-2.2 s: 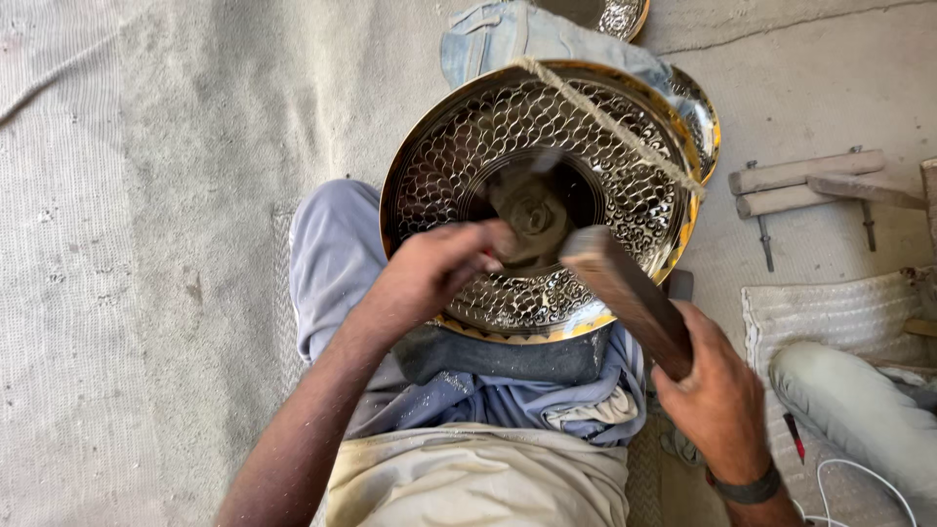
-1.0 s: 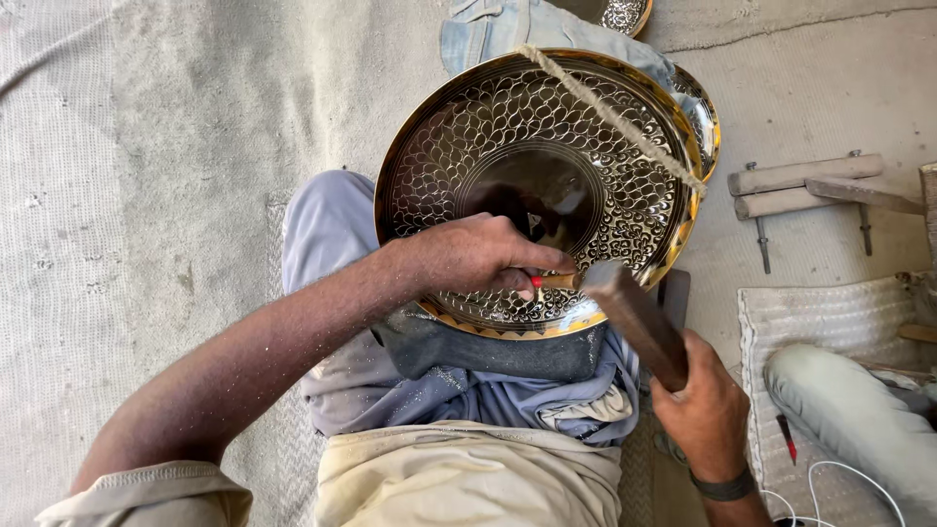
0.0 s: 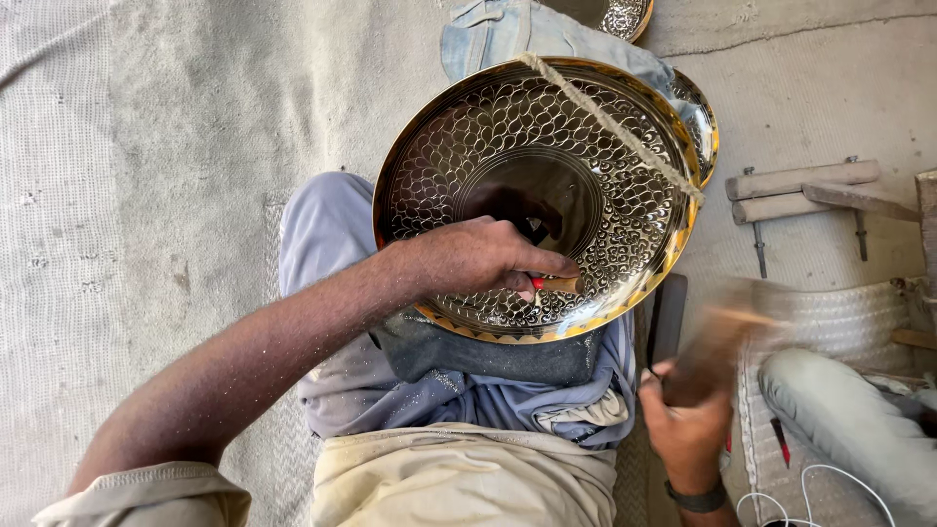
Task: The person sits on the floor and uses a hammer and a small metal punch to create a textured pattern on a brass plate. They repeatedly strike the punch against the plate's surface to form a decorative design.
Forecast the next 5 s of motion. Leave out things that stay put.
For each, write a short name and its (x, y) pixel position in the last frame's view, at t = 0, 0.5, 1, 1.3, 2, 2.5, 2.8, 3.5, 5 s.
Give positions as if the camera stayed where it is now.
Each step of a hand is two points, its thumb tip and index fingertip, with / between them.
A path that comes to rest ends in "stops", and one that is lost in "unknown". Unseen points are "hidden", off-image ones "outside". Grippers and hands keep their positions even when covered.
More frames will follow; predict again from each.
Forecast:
wooden bar mallet: (717, 344) (659, 302) (688, 291) (782, 274) (696, 298) (697, 310) (677, 315) (629, 317) (599, 262)
small metal punch with red band: (553, 284) (529, 265) (528, 264) (531, 263) (536, 281) (538, 284) (539, 278) (527, 265) (467, 278)
left hand: (537, 297)/(578, 273) (518, 290)/(539, 246) (519, 286)/(539, 240) (518, 285)/(539, 242) (516, 302)/(550, 271) (521, 301)/(556, 263) (523, 300)/(557, 261) (509, 284)/(547, 260) (476, 290)/(461, 257)
right hand: (653, 371)/(680, 352) (648, 355)/(696, 308) (665, 339)/(690, 289) (673, 329)/(695, 298) (651, 353)/(682, 320) (649, 355)/(673, 331) (649, 363)/(675, 321) (639, 372)/(661, 324) (633, 292)/(612, 219)

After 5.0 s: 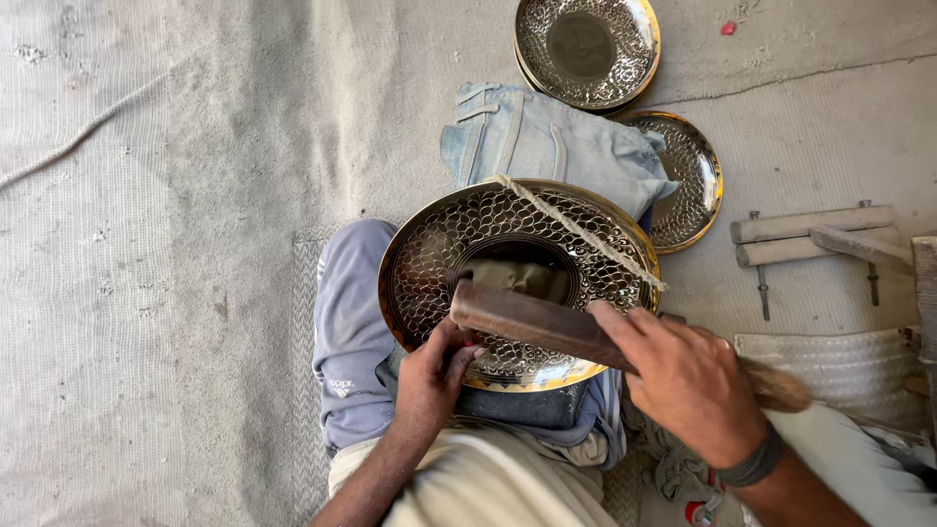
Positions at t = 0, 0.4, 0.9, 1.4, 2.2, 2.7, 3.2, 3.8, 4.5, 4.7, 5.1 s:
wooden bar mallet: (586, 335) (609, 285) (576, 321) (580, 342) (580, 308) (576, 304) (605, 283) (591, 338) (587, 340) (586, 345) (582, 346)
right hand: (614, 365)/(600, 296) (616, 351)/(635, 282) (621, 365)/(614, 298) (611, 378)/(601, 302) (613, 358)/(617, 281) (613, 357)/(617, 283) (610, 346)/(628, 277) (620, 365)/(611, 293) (634, 371)/(611, 304) (640, 374)/(609, 305) (610, 379)/(603, 305)

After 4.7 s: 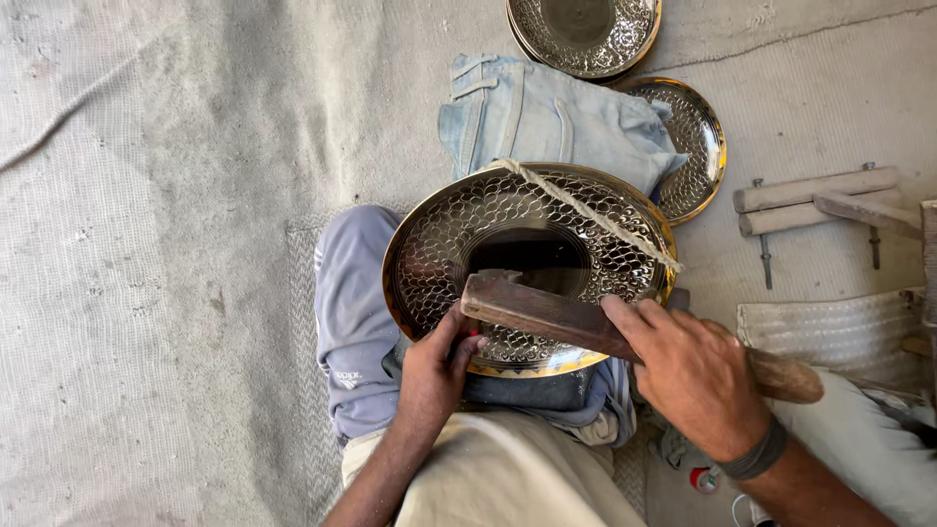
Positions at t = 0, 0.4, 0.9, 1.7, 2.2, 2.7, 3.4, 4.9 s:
wooden bar mallet: (589, 326) (585, 329) (668, 298) (623, 308) (598, 294) (589, 305) (573, 309) (575, 306)
small metal punch with red band: (471, 331) (470, 329) (380, 310) (483, 313) (479, 314) (471, 319) stops
left hand: (478, 342)/(465, 299) (479, 338)/(468, 306) (400, 321)/(386, 294) (493, 335)/(476, 296) (492, 335)/(479, 302) (480, 328)/(461, 300) (482, 336)/(463, 302) (479, 331)/(459, 295)
right hand: (644, 353)/(611, 285) (614, 361)/(605, 287) (621, 348)/(681, 313) (646, 358)/(667, 304) (647, 351)/(642, 277) (646, 346)/(624, 277) (620, 351)/(602, 275) (614, 350)/(599, 277)

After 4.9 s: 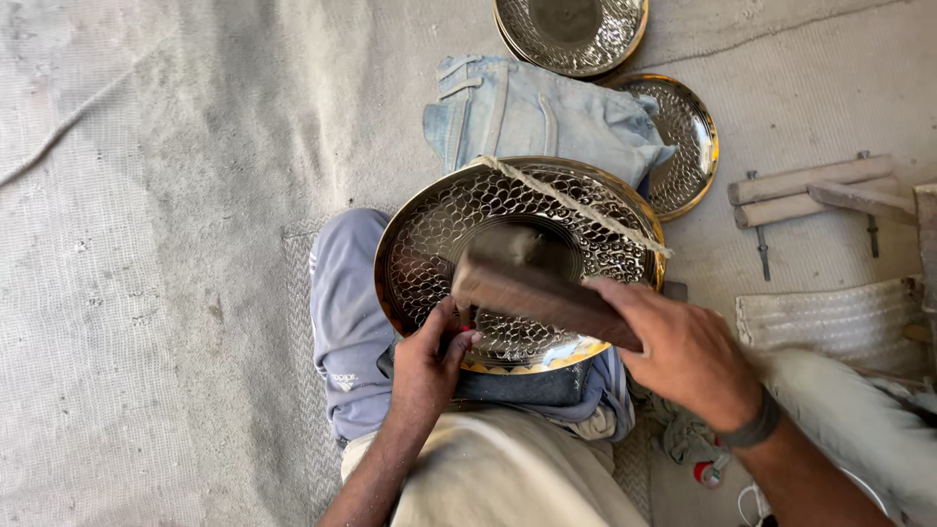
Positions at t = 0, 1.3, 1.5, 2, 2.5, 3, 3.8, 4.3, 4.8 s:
wooden bar mallet: (568, 306) (671, 338) (598, 299) (554, 308) (551, 312) (561, 298) stops
small metal punch with red band: (467, 321) (433, 326) (446, 315) (451, 314) (453, 314) (452, 311) (458, 318) stops
left hand: (474, 333)/(453, 296) (451, 336)/(429, 310) (460, 329)/(443, 302) (463, 332)/(447, 303) (460, 328)/(444, 294) (463, 329)/(449, 298) stops
right hand: (607, 350)/(592, 277) (571, 382)/(617, 328) (591, 370)/(627, 304) (607, 363)/(588, 276) (622, 362)/(582, 284) (619, 343)/(563, 270) (639, 329)/(582, 275) (616, 342)/(583, 270) (615, 349)/(592, 267)

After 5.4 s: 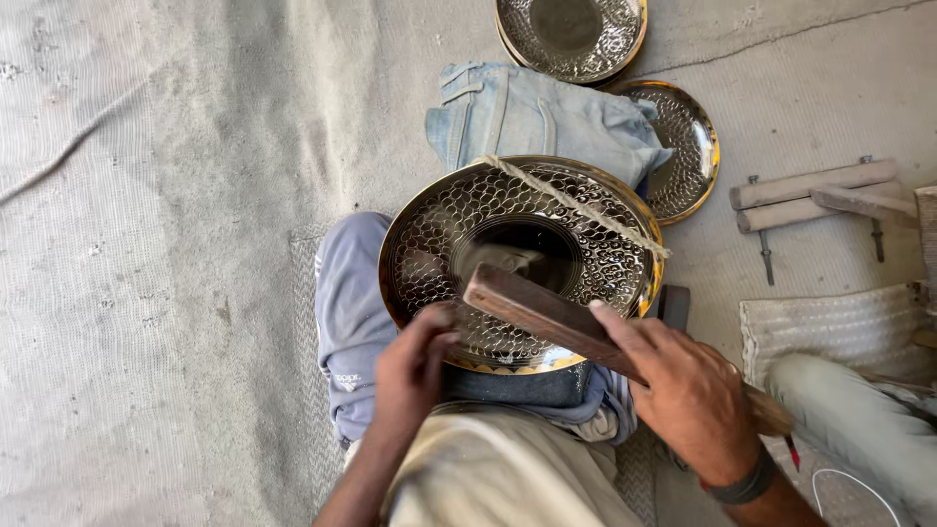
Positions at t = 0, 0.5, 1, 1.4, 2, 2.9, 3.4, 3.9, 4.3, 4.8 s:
wooden bar mallet: (574, 328) (694, 337) (690, 349) (649, 311) (653, 338) (633, 326) (646, 334) (664, 325) (695, 276) (651, 291)
small metal punch with red band: (451, 325) (332, 342) (534, 300) (540, 309) (541, 315) (539, 313) (539, 313) (499, 318) (509, 314) (509, 313)
left hand: (446, 340)/(443, 321) (347, 352)/(313, 321) (523, 324)/(545, 281) (528, 330)/(549, 290) (532, 339)/(554, 296) (529, 329)/(555, 294) (526, 331)/(556, 296) (514, 332)/(507, 296) stops
right hand: (630, 376)/(601, 295) (625, 397)/(660, 376) (638, 400)/(670, 373) (677, 374)/(701, 333) (664, 393)/(691, 345) (670, 394)/(692, 345) (660, 400)/(691, 349) (647, 389)/(677, 342) (665, 350)/(685, 297) (677, 355)/(685, 292)

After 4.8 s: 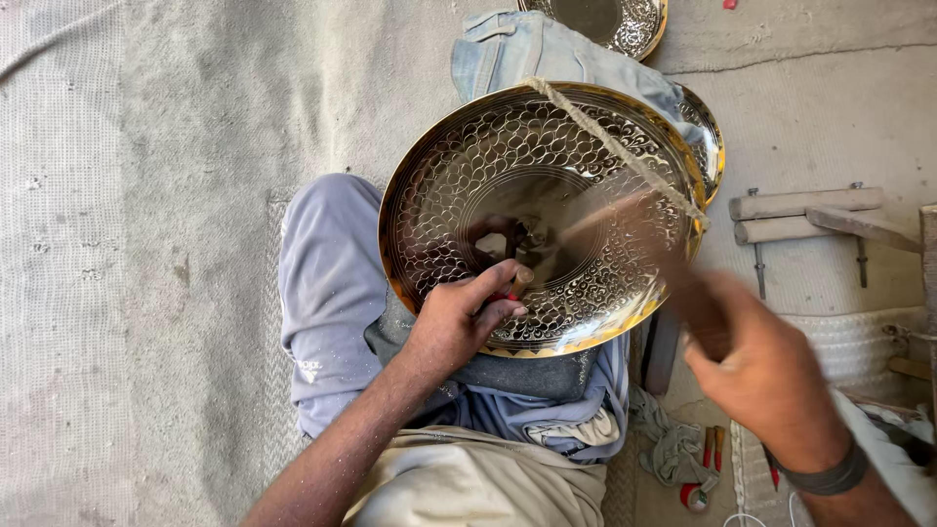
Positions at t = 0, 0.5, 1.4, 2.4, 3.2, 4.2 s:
wooden bar mallet: (666, 271) (644, 278) (642, 288) (690, 290) (633, 317) (675, 350)
small metal punch with red band: (517, 284) (518, 284) (523, 286) (528, 288) (526, 292) (544, 306)
left hand: (515, 310)/(518, 271) (515, 309)/(520, 269) (518, 308)/(525, 267) (523, 312)/(529, 267) (521, 316)/(531, 269) (529, 328)/(559, 288)
right hand: (688, 339)/(703, 271) (683, 354)/(700, 276) (684, 368)/(702, 291) (682, 348)/(710, 293) (680, 370)/(691, 312) (643, 398)/(668, 352)

